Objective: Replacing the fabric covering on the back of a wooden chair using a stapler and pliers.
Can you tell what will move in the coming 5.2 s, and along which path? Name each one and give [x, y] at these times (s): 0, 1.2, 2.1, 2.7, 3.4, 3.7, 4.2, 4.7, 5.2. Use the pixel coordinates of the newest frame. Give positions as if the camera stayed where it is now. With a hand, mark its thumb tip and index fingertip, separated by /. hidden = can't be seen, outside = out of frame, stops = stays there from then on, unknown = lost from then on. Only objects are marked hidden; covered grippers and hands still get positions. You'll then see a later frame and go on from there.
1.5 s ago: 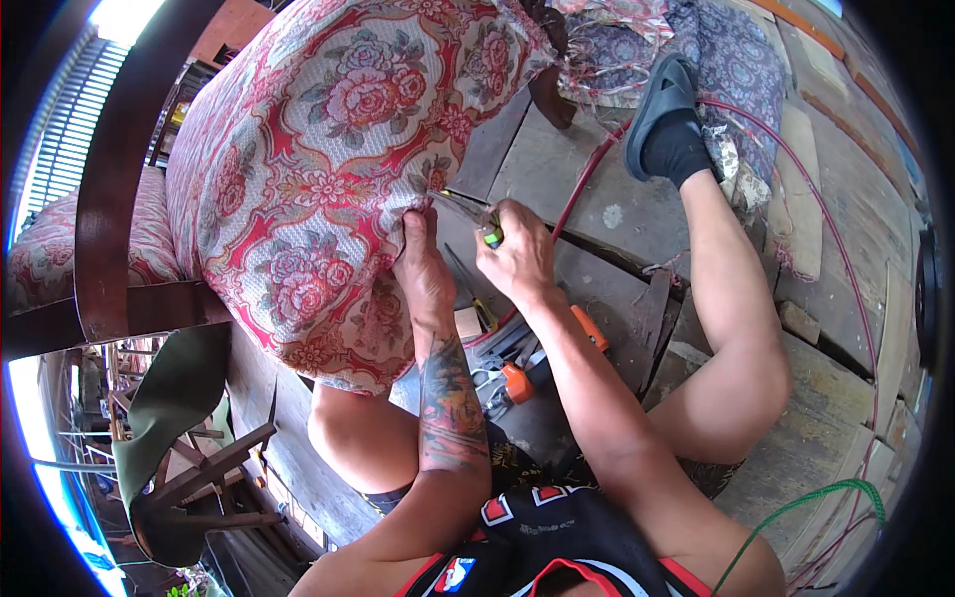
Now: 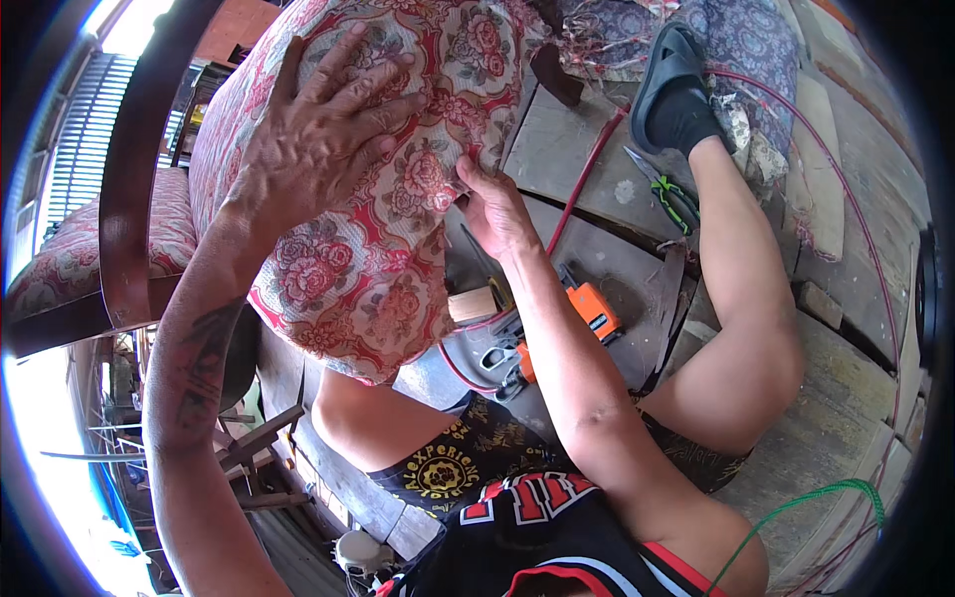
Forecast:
red floral upholstery fabric: [366, 187] [365, 200] [360, 168] [369, 159] [374, 185] [384, 185] [380, 176] [374, 158] [366, 163]
left hand: [387, 133]/[419, 89] [408, 159]/[436, 104] [419, 177]/[430, 115] [414, 81]/[433, 42] [409, 111]/[432, 80] [413, 130]/[432, 97] [405, 133]/[432, 90] [406, 139]/[427, 100] [385, 171]/[411, 132]
right hand: [470, 157]/[455, 146] [435, 248]/[430, 242] [443, 246]/[439, 243] [441, 190]/[433, 179] [442, 204]/[431, 194] [479, 162]/[489, 166] [426, 140]/[432, 139] [423, 156]/[442, 171] [425, 154]/[439, 165]

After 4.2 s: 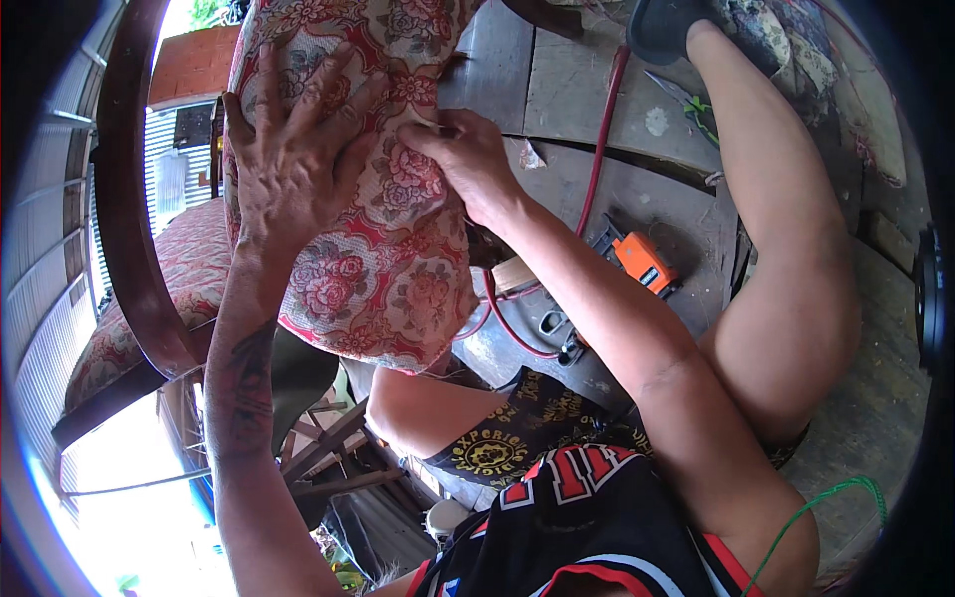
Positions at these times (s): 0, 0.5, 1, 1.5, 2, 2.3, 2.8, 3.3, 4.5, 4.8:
orange pneumatic staple gun: [624, 275] [624, 275] [624, 275] [624, 275] [624, 275] [624, 275] [624, 275] [624, 275] [622, 283] [642, 261]
red floral upholstery fabric: [366, 179] [357, 162] [353, 168] [354, 177] [357, 183] [349, 186] [343, 184] [344, 186] [337, 183] [342, 177]
left hand: [372, 131]/[383, 79] [374, 138]/[382, 91] [370, 172]/[383, 126] [376, 179]/[386, 136] [386, 193]/[400, 148] [391, 200]/[403, 160] [378, 202]/[383, 143] stops
right hand: [403, 128]/[416, 121] [413, 141]/[440, 149] [414, 138]/[435, 144] [412, 139]/[431, 139] [432, 156]/[392, 129] [435, 159]/[400, 135] [430, 163]/[403, 141] [433, 166]/[408, 145] [614, 276]/[626, 272] [633, 228]/[642, 236]

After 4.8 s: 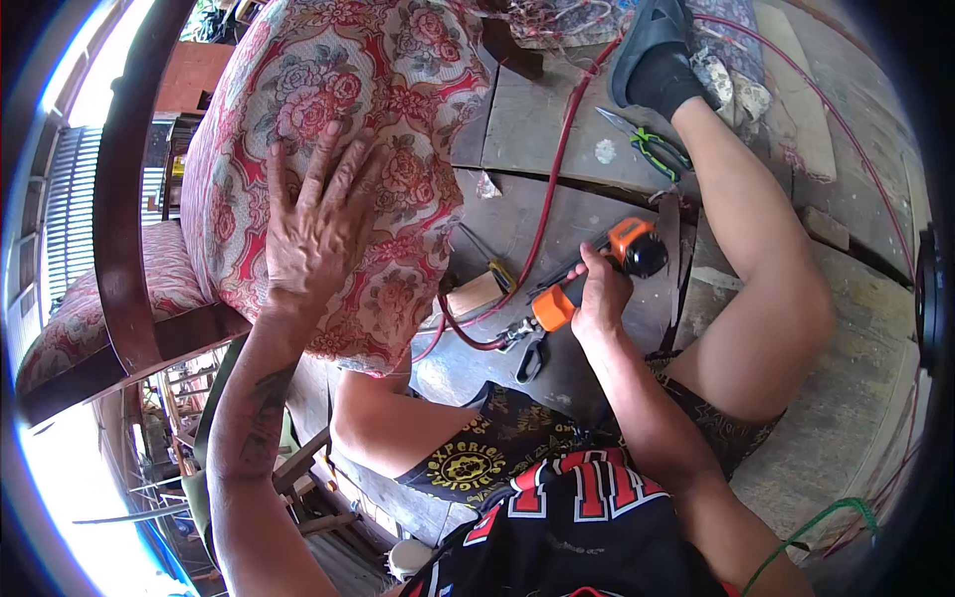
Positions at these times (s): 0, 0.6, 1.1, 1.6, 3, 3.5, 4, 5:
orange pneumatic staple gun: [597, 272] [554, 130] [565, 59] [481, 119] [480, 155] [478, 169] [479, 174] [456, 195]
red floral upholstery fabric: [331, 179] [332, 184] [334, 200] [335, 184] [336, 186] [327, 182] stops
left hand: [367, 205]/[382, 148] [366, 205]/[382, 149] [361, 205]/[382, 150] [364, 212]/[381, 156] [369, 217]/[382, 157] [364, 213]/[368, 162] [370, 219]/[374, 176] [368, 226]/[372, 188]
right hand: [587, 242]/[595, 250] [501, 171]/[506, 139] [536, 108]/[525, 65] [496, 169]/[488, 150] [491, 199]/[482, 177] [497, 218]/[484, 181] [493, 220]/[482, 178] [471, 237]/[449, 188]

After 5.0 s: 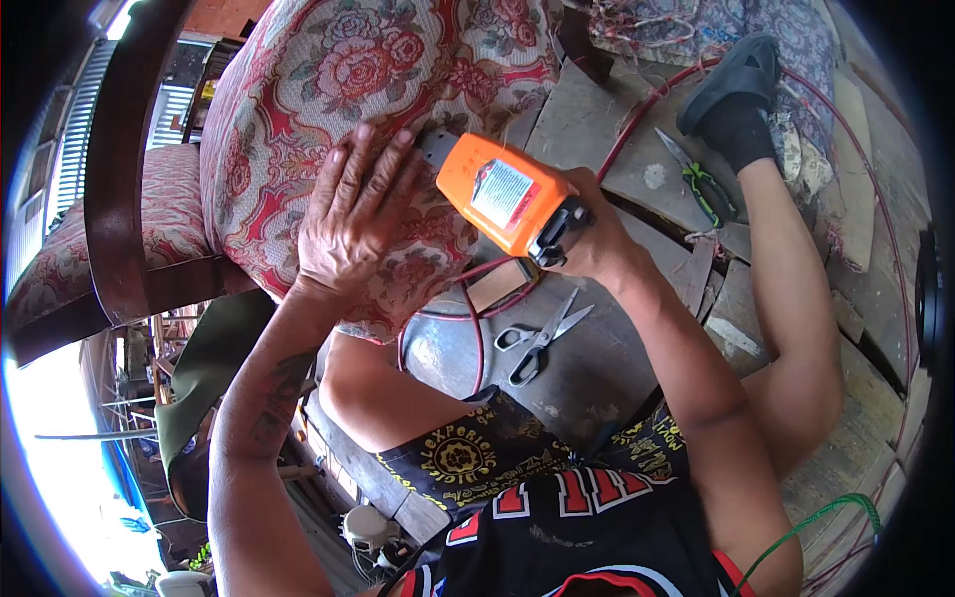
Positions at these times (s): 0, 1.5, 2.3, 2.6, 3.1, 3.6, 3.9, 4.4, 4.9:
orange pneumatic staple gun: [504, 194] [496, 211] [510, 193] [519, 190] [523, 189] [517, 208] [493, 217] [489, 224] [526, 203]
left hand: [399, 201]/[411, 161] [402, 227]/[412, 183] [403, 229]/[417, 182] [409, 228]/[420, 181] [410, 227]/[422, 187] stops
right hand: [509, 240]/[498, 184] [502, 266]/[495, 213] [495, 230]/[490, 216] [508, 231]/[481, 216] [507, 230]/[478, 214] [500, 252]/[490, 235] [489, 274]/[487, 237] [485, 273]/[477, 229] [508, 255]/[502, 237]

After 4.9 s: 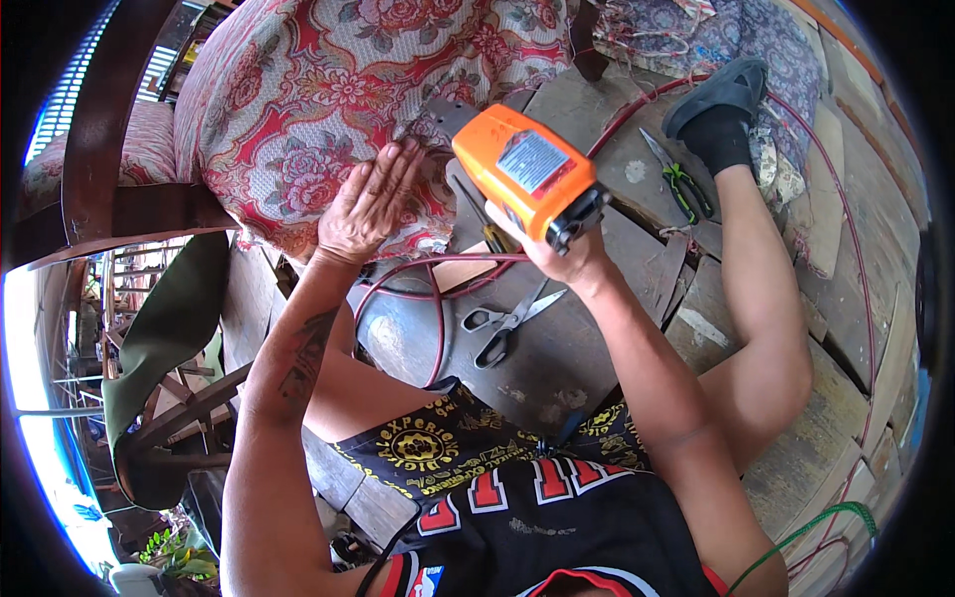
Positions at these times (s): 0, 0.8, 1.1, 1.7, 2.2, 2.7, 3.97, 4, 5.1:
orange pneumatic staple gun: [522, 172] [504, 170] [500, 165] [563, 149] [557, 208] [473, 220] [600, 203] [598, 202] [590, 226]
red floral upholstery fabric: [355, 101] [356, 97] [357, 96] [357, 98] [357, 100] [354, 99] [371, 85] [370, 84] [344, 136]
right hand: [498, 221]/[495, 202] [497, 221]/[492, 188] [495, 224]/[494, 171] [527, 186]/[528, 168] [518, 240]/[521, 227] [461, 275]/[474, 230] [576, 207]/[603, 190] [577, 208]/[603, 193] [208, 113]/[236, 74]

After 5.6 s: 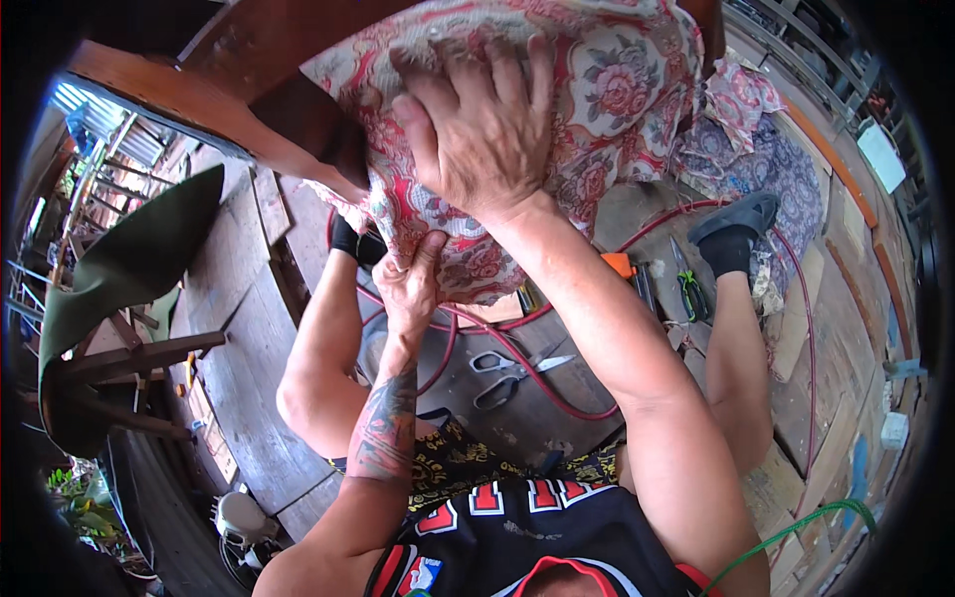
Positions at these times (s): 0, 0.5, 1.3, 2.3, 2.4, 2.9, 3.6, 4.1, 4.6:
red floral upholstery fabric: [500, 134] [502, 123] [500, 145] [493, 134] [490, 133] [480, 125] [485, 152] [478, 147] [474, 148]
left hand: [437, 239]/[435, 234] [439, 238]/[439, 237] [409, 222]/[412, 212] [404, 223]/[409, 226] [404, 222]/[408, 221] [393, 254]/[366, 257] [518, 172]/[566, 155] [496, 196]/[528, 140] [487, 201]/[499, 123]
right hand: [399, 104]/[414, 74] [387, 158]/[365, 105] [523, 245]/[512, 272] [446, 265]/[448, 242] [441, 263]/[446, 239] [441, 261]/[441, 256] [446, 258]/[440, 243] [448, 254]/[441, 245] [449, 243]/[441, 236]

